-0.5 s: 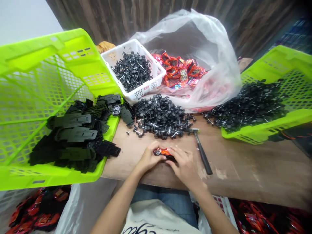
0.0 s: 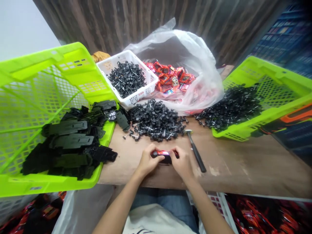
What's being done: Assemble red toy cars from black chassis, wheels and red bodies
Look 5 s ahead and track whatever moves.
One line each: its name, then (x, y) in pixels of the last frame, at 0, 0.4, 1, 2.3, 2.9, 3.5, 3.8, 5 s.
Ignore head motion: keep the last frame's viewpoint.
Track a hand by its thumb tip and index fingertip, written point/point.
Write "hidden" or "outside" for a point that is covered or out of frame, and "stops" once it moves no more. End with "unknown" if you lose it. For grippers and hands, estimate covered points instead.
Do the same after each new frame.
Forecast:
red toy car: (163, 155) (166, 159) (170, 156) (173, 148) (187, 153) (208, 148) stops
small hammer with black handle: (195, 151) (195, 151) (213, 158) hidden (192, 166) stops
black car chassis: hidden hidden hidden hidden hidden (119, 124) (144, 146) (147, 158)
axle with black wheels: hidden hidden hidden hidden hidden hidden (198, 122) (169, 153)
left hand: (164, 156)/(161, 153) (169, 155)/(165, 154) (166, 148)/(165, 147) (169, 153)/(169, 139) (156, 143)/(154, 133) (121, 125)/(114, 116) (145, 141)/(143, 135) (149, 153)/(146, 151)
right hand: (169, 149)/(170, 152) (172, 144)/(172, 152) (210, 171)/(202, 172) (176, 154)/(178, 144) (190, 154)/(189, 147) (203, 124)/(200, 123) (196, 127)/(194, 127) (167, 156)/(166, 155)

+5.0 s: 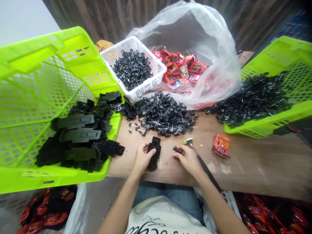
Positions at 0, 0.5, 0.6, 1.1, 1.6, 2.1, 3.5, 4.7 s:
black car chassis: (154, 153) (164, 157) (164, 157) (164, 157) (159, 152) (165, 148) hidden (158, 151)
axle with black wheels: (177, 150) (171, 148) (169, 148) (170, 147) (159, 138) (158, 140) hidden (156, 140)
axle with black wheels: hidden hidden hidden hidden (183, 130) (187, 141) hidden hidden
left hand: (156, 149)/(153, 146) (166, 154)/(164, 151) (167, 154)/(165, 151) (169, 157)/(166, 154) (162, 147)/(156, 142) (166, 144)/(158, 140) (160, 126)/(153, 121) (158, 148)/(154, 141)
right hand: (175, 152)/(174, 151) (170, 151)/(172, 147) (168, 152)/(170, 147) (167, 154)/(167, 143) (183, 131)/(183, 130) (183, 140)/(184, 140) unknown

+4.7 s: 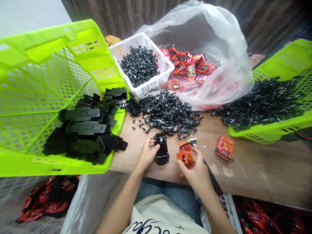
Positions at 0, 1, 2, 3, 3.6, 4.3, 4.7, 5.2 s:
small hammer with black handle: (210, 170) (210, 170) (210, 170) (210, 170) (205, 161) (204, 171) (201, 170) (197, 168)
black car chassis: (161, 149) hidden hidden hidden (176, 154) (175, 149) hidden hidden
red car body: (185, 155) (174, 153) (173, 156) (171, 155) (177, 161) (186, 156) (193, 152) (221, 139)
left hand: (161, 145)/(157, 138) (177, 155)/(172, 144) (170, 151)/(171, 148) (173, 157)/(171, 153) (174, 150)/(172, 146) (172, 147)/(175, 137) (184, 153)/(195, 146) (146, 122)/(142, 115)
right hand: (179, 160)/(188, 148) (176, 156)/(178, 142) (177, 159)/(176, 154) (180, 157)/(175, 156) (200, 158)/(204, 160) (208, 180)/(203, 184) (193, 153)/(192, 144) (220, 146)/(220, 142)

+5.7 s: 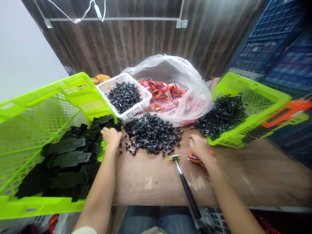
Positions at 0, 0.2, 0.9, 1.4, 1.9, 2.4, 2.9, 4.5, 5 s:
black car chassis: hidden (108, 128) (144, 165) (145, 170) (153, 176) (157, 176) (152, 167) hidden (136, 157)
red car body: (156, 108) (156, 108) (156, 108) (156, 108) (156, 108) (156, 108) (156, 108) hidden (166, 174)
axle with black wheels: hidden hidden hidden (167, 177) (163, 167) (161, 164) (147, 157) hidden (130, 149)
axle with black wheels: hidden hidden hidden hidden hidden hidden (177, 140) hidden (140, 163)
left hand: (119, 133)/(115, 132) (114, 133)/(112, 134) (144, 165)/(147, 162) (150, 171)/(142, 158) (157, 172)/(155, 169) (161, 175)/(160, 171) (154, 160)/(149, 156) unknown
right hand: (193, 141)/(190, 138) (186, 129)/(186, 127) (172, 171)/(167, 173) (170, 178)/(165, 176) (162, 171)/(162, 164) (162, 169)/(160, 157) (176, 143)/(175, 143) unknown

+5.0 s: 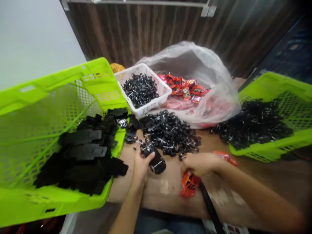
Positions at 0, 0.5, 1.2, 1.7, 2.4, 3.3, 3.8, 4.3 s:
black car chassis: (154, 158) (161, 165) (177, 165) (170, 164) (176, 167) (175, 170) hidden hidden
red car body: (189, 183) (183, 184) (199, 171) (196, 175) (196, 175) (185, 175) (189, 186) (176, 178)
axle with black wheels: (147, 148) (154, 155) (169, 156) (169, 157) (167, 159) hidden hidden hidden
left hand: (156, 153)/(149, 147) (161, 161)/(154, 152) (174, 164)/(166, 155) (165, 162)/(158, 154) (173, 167)/(165, 160) (182, 176)/(179, 162) (192, 187)/(186, 172) (178, 176)/(173, 164)
right hand: (192, 170)/(184, 174) (184, 193)/(188, 177) (194, 178)/(206, 167) outside (181, 181)/(185, 172) (181, 180)/(187, 168) (194, 180)/(188, 168) (180, 185)/(176, 173)

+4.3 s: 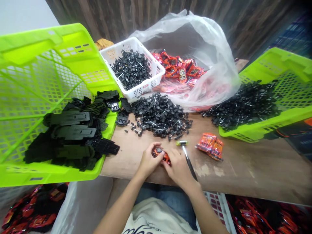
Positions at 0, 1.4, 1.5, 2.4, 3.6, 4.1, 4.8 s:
small hammer with black handle: (189, 162) (189, 162) (189, 162) (204, 170) hidden (178, 142) (178, 142)
red car body: (162, 155) (166, 156) (164, 156) (168, 160) (174, 148) (234, 160) (233, 154)
left hand: (164, 154)/(161, 144) (165, 158)/(164, 155) (164, 157)/(163, 154) (164, 151)/(162, 146) (166, 152)/(178, 146) (128, 119)/(123, 117) (124, 125)/(120, 122)
right hand: (165, 161)/(163, 151) (171, 158)/(168, 157) (171, 159)/(168, 159) (206, 186)/(199, 183) (176, 149)/(171, 144) (231, 169)/(232, 165) (201, 116)/(203, 113)

